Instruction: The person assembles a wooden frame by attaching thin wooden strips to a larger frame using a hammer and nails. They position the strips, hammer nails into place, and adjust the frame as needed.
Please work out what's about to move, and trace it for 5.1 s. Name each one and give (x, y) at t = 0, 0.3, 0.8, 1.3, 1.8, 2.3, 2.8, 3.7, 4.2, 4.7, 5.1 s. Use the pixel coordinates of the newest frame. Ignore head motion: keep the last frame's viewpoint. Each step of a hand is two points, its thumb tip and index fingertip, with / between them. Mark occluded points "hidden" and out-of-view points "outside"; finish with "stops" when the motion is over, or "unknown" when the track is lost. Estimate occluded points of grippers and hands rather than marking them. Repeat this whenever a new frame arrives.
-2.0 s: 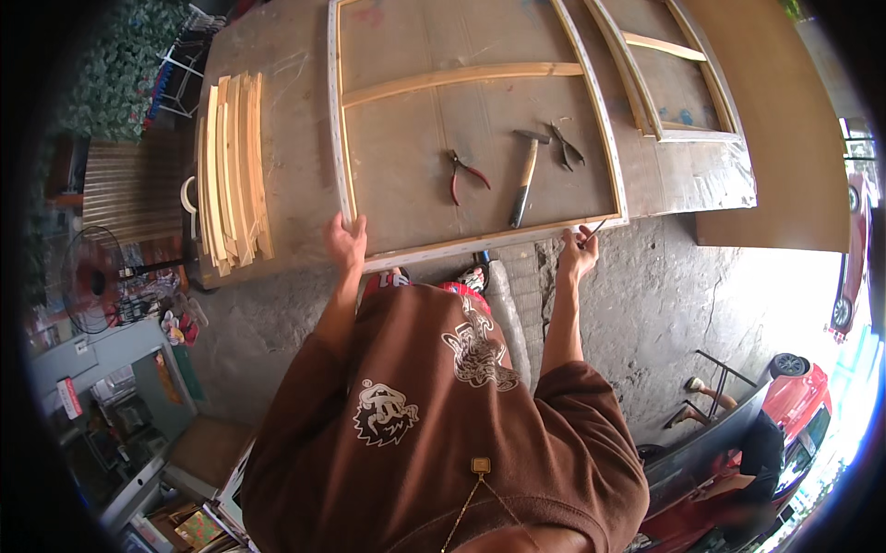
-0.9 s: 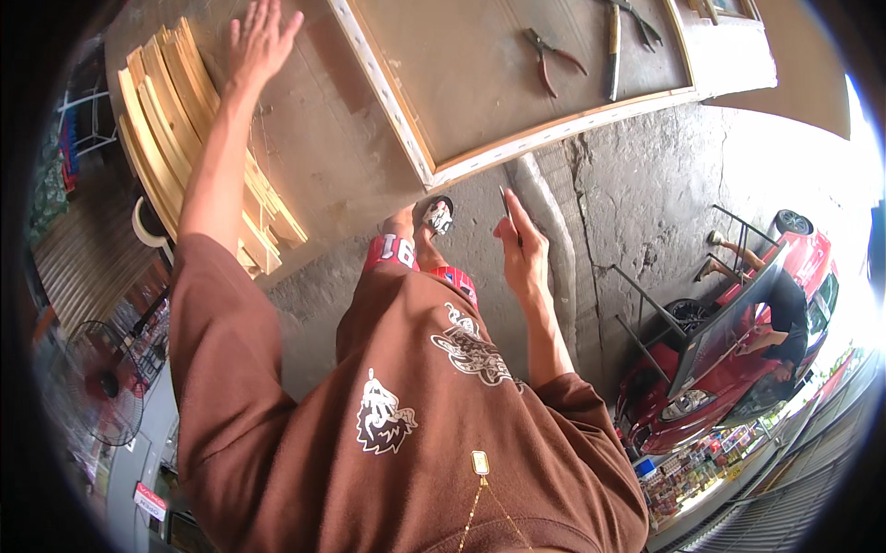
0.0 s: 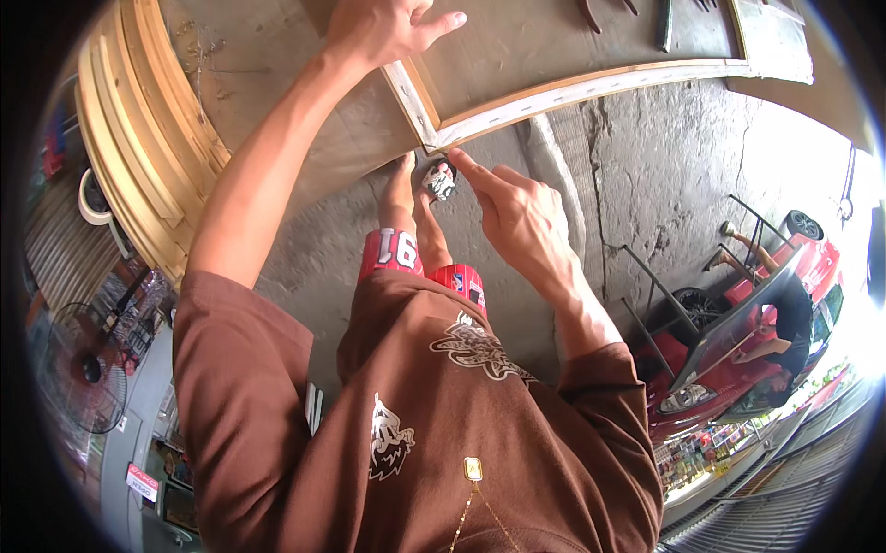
black-handled screwdriver: (468, 170) (461, 157) (454, 156) (443, 159) (442, 164) (439, 162) (444, 164) hidden hidden hidden hidden
right hand: (479, 182)/(456, 151) (481, 188)/(453, 149) (486, 195)/(455, 153) (454, 197)/(444, 149) (462, 208)/(447, 157) (455, 200)/(444, 152) (457, 194)/(452, 155) (501, 196)/(472, 147) (474, 184)/(458, 136) (458, 181)/(453, 138) (461, 173)/(456, 132)

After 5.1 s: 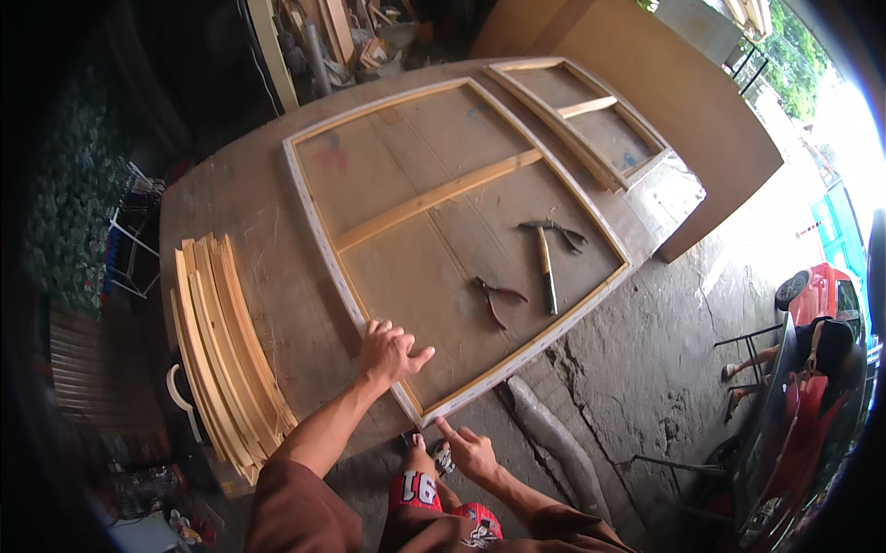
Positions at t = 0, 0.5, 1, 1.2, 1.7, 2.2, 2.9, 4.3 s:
right hand: (449, 445)/(438, 418) (449, 433)/(437, 416) (479, 419)/(464, 402) (485, 416)/(467, 402) (497, 415)/(471, 401) (495, 427)/(466, 405) (501, 419)/(472, 400) (484, 419)/(467, 396)

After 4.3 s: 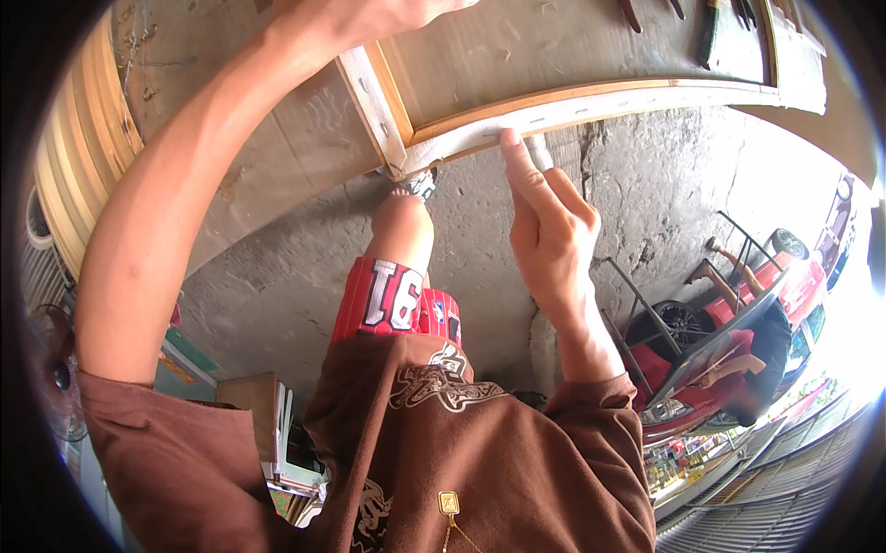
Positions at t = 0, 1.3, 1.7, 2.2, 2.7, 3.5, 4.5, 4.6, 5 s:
black-handled screwdriver: hidden (559, 153) (579, 196) hidden hidden (615, 172) (631, 177) (636, 186) (636, 232)
left hand: outside (446, 8)/(367, 17) (450, 25)/(378, 30) (453, 9)/(382, 10) (464, 5)/outside (459, 4)/outside (446, 8)/(364, 3) (437, 12)/(361, 6) (460, 26)/(350, 18)
right hand: (518, 184)/(507, 131) (605, 199)/(559, 146) (593, 218)/(549, 161) (579, 196)/(548, 137) (557, 171)/(550, 121) (604, 194)/(619, 152) (640, 204)/(642, 182) (645, 206)/(644, 184) (648, 272)/(639, 229)

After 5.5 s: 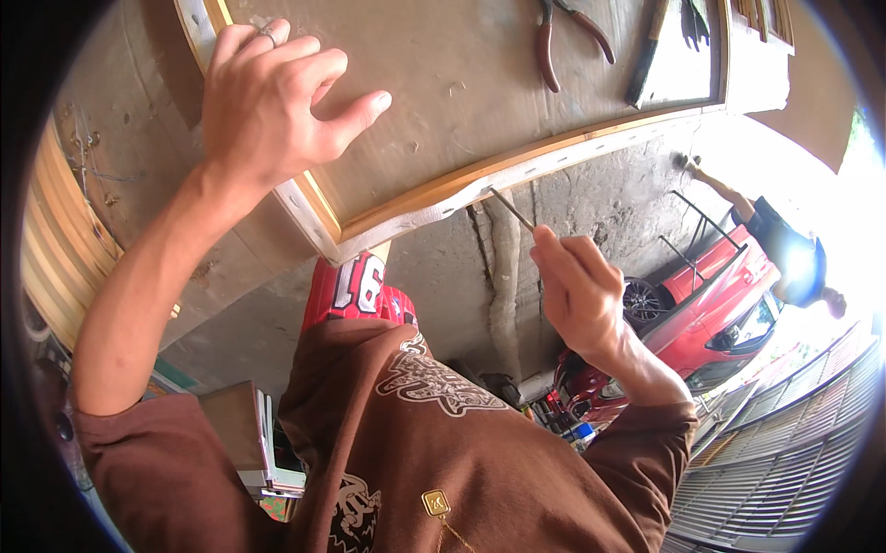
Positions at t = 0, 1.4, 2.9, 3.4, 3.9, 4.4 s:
black-handled screwdriver: (536, 232) (560, 172) (550, 183) (572, 182) (598, 174) (600, 182)
left hand: (378, 92)/(302, 100) (378, 51)/(299, 53) (380, 61)/(308, 67) (387, 65)/(312, 68) (378, 62)/(304, 70) (372, 76)/(322, 71)
right hand: (551, 256)/(542, 228) (563, 192)/(566, 173) (547, 199)/(548, 173) (558, 194)/(576, 172) (612, 218)/(603, 173) (610, 190)/(591, 178)

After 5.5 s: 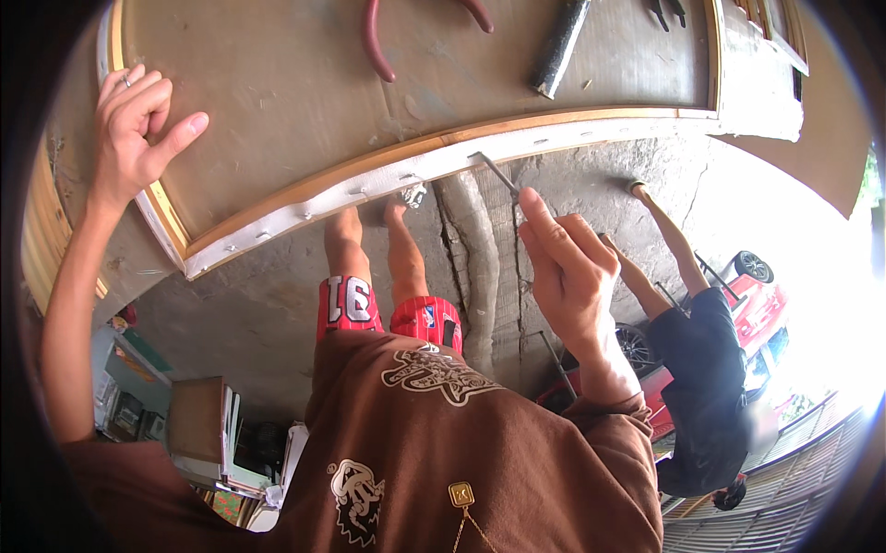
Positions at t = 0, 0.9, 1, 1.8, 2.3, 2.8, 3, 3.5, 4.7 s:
black-handled screwdriver: (519, 195) (560, 221) (563, 223) (542, 183) (592, 180) (607, 219) (598, 224) (562, 195) (614, 198)
left hand: (197, 108)/(138, 129) (211, 141)/(149, 152) (212, 141)/(149, 152) (189, 99)/(141, 115) (178, 114)/(135, 129) (196, 179)/(144, 173) (201, 182)/(142, 179) (181, 149)/(134, 146) (189, 164)/(132, 166)
right hand: (530, 233)/(528, 190) (599, 263)/(562, 215) (601, 266)/(562, 216) (535, 199)/(538, 170) (624, 225)/(595, 176) (645, 284)/(600, 212) (623, 277)/(595, 216) (564, 210)/(559, 175) (648, 273)/(617, 192)

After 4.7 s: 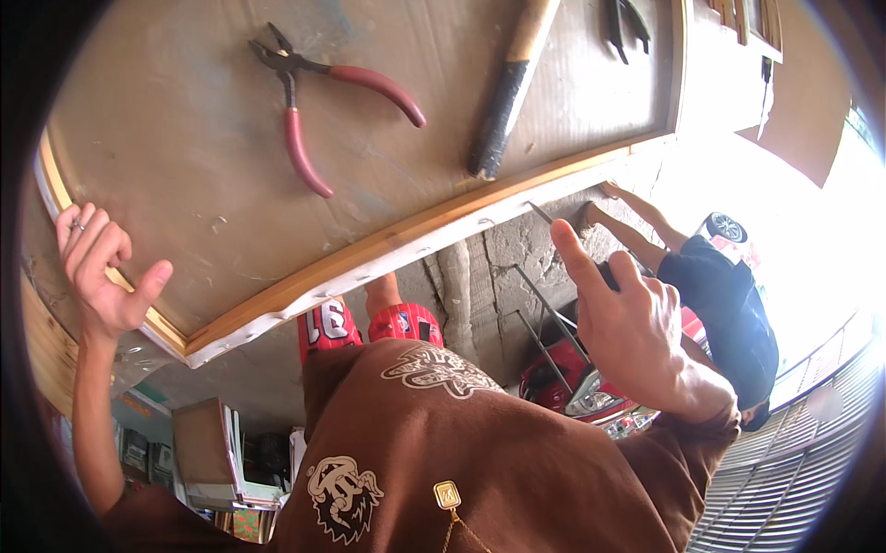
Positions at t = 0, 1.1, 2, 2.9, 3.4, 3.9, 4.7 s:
black-handled screwdriver: (559, 229) (562, 191) (598, 244) (561, 211) (583, 227) (578, 228) (603, 214)
right hand: (596, 296)/(561, 227) (553, 222)/(568, 192) (624, 296)/(591, 235) (564, 240)/(566, 207) (615, 276)/(582, 222) (583, 265)/(581, 221) (589, 238)/(596, 208)

